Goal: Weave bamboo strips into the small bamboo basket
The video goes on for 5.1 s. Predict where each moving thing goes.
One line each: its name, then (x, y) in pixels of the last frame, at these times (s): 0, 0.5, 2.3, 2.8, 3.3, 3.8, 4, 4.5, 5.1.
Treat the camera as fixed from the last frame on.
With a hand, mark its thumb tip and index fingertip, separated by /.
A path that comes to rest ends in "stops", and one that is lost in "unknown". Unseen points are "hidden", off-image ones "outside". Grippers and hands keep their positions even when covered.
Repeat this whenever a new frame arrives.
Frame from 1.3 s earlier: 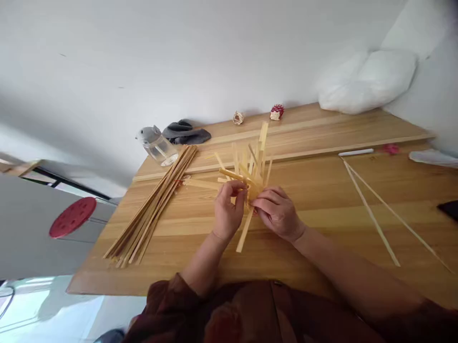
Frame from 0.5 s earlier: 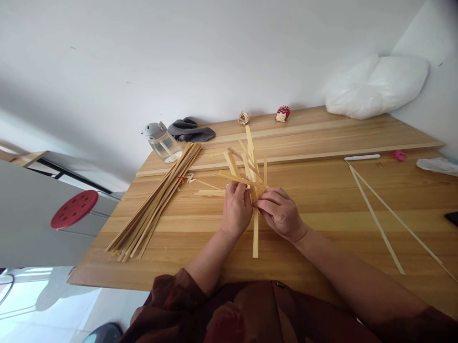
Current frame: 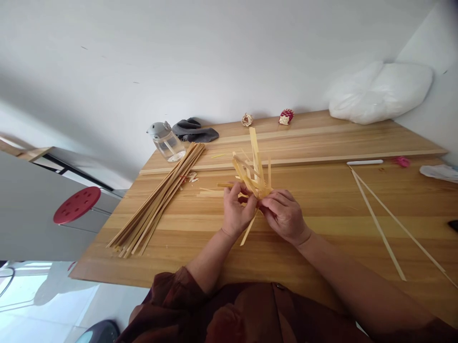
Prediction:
small partly woven bamboo basket: (260, 191) (262, 191) (273, 194) (274, 193) (272, 193) (268, 198) (267, 193) (272, 193) (271, 195)
left hand: (253, 196)/(250, 196) (259, 193)/(254, 193) (262, 198)/(267, 196) (252, 193)/(254, 181) (254, 192)/(255, 194) (252, 193)/(259, 191) (248, 195)/(254, 193) (254, 196)/(255, 199) (253, 199)/(256, 194)
right hand: (262, 202)/(258, 206) (262, 200)/(259, 201) (267, 192)/(276, 185) (266, 192)/(276, 184) (260, 198)/(271, 183) (264, 193)/(267, 182) (260, 198)/(267, 182) (261, 197)/(273, 184) (263, 195)/(273, 185)

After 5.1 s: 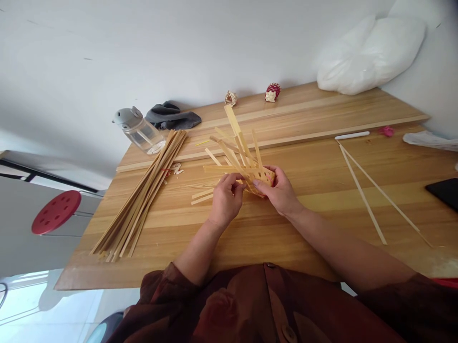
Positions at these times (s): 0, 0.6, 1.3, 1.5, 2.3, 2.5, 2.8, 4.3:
small partly woven bamboo basket: (260, 178) (257, 177) (256, 181) (254, 183) (252, 183) (255, 184) (255, 185) (255, 180)
left hand: (242, 184)/(244, 180) (242, 182)/(243, 179) (238, 178)/(238, 174) (234, 175)/(236, 166) (243, 181)/(241, 184) (247, 184)/(247, 187) (247, 183)/(239, 181) (244, 183)/(249, 177)
right hand: (251, 180)/(262, 168) (248, 185)/(257, 165) (247, 186)/(255, 170) (249, 183)/(255, 169) (258, 180)/(261, 165) (257, 181)/(253, 176) (259, 180)/(261, 179) (255, 185)/(254, 181)

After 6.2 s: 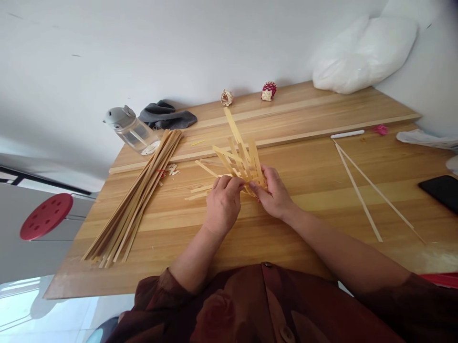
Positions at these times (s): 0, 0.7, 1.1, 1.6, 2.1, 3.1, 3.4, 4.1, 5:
small partly woven bamboo basket: (253, 180) (255, 181) (254, 181) (252, 181) (250, 185) (246, 207) (249, 207) (250, 208) (248, 203)
left hand: (239, 184)/(242, 186) (239, 184)/(243, 180) (239, 182)/(242, 182) (235, 184)/(241, 185) (237, 184)/(238, 181) (237, 192)/(240, 199) (245, 190)/(245, 193) (242, 193)/(246, 190) (241, 189)/(251, 180)

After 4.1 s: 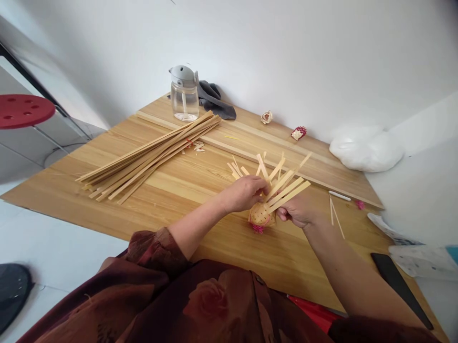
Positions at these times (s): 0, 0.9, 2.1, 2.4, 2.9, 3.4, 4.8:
small partly woven bamboo basket: (261, 212) (263, 208) (262, 207) (262, 205) (265, 205) (262, 207) (269, 202)
left hand: (260, 197)/(265, 197) (261, 194)/(272, 191) (262, 198)/(256, 197) (265, 200)/(261, 196) (268, 190)/(264, 192) (256, 188)/(253, 189) (258, 201)/(256, 196)
right hand: (269, 204)/(273, 202) (282, 196)/(283, 206) (278, 188)/(272, 195) (272, 188)/(273, 196) (267, 193)/(271, 197) (266, 197)/(269, 195) (270, 210)/(275, 191)

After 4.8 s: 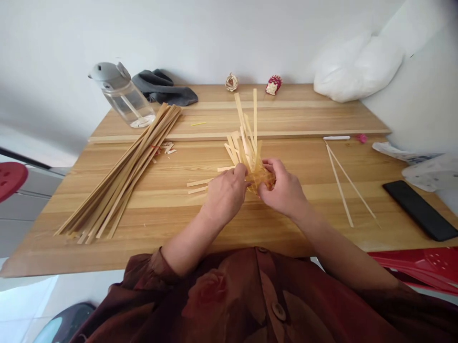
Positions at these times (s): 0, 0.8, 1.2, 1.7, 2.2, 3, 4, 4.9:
small partly woven bamboo basket: (257, 177) (253, 180) (255, 183) (252, 178) (251, 179) (250, 181) (242, 184) (238, 183)
left hand: (245, 181)/(242, 176) (238, 179)/(238, 175) (240, 174)/(242, 175) (240, 172)/(239, 170) (236, 171)/(237, 171) (241, 161)/(234, 166) (242, 159)/(233, 168) (236, 156)/(226, 168)
right hand: (261, 186)/(260, 163) (261, 185)/(260, 169) (247, 189)/(255, 168) (250, 185)/(253, 167) (250, 183)/(250, 172) (245, 189)/(252, 171) (236, 191)/(244, 184) (235, 193)/(236, 185)

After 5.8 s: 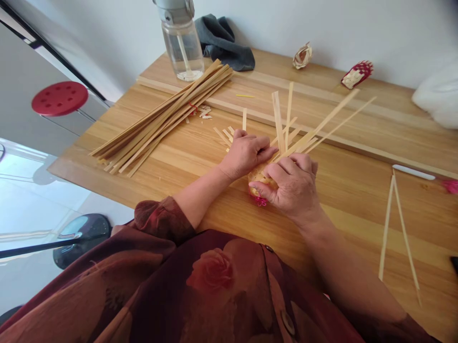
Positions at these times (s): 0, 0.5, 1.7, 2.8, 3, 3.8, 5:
small partly woven bamboo basket: (263, 179) (263, 180) (263, 183) (267, 182) (267, 183) (268, 179) (276, 173)
left hand: (272, 147)/(258, 156) (273, 145)/(257, 154) (273, 146)/(259, 156) (278, 149)/(265, 159) (279, 151)/(267, 162) (279, 150)/(265, 161) (273, 151)/(273, 153)
right hand: (248, 182)/(267, 179) (254, 182)/(265, 176) (267, 177)/(269, 177) (252, 184)/(263, 170) (251, 183)/(265, 175) (259, 183)/(261, 180) (292, 166)/(288, 152)

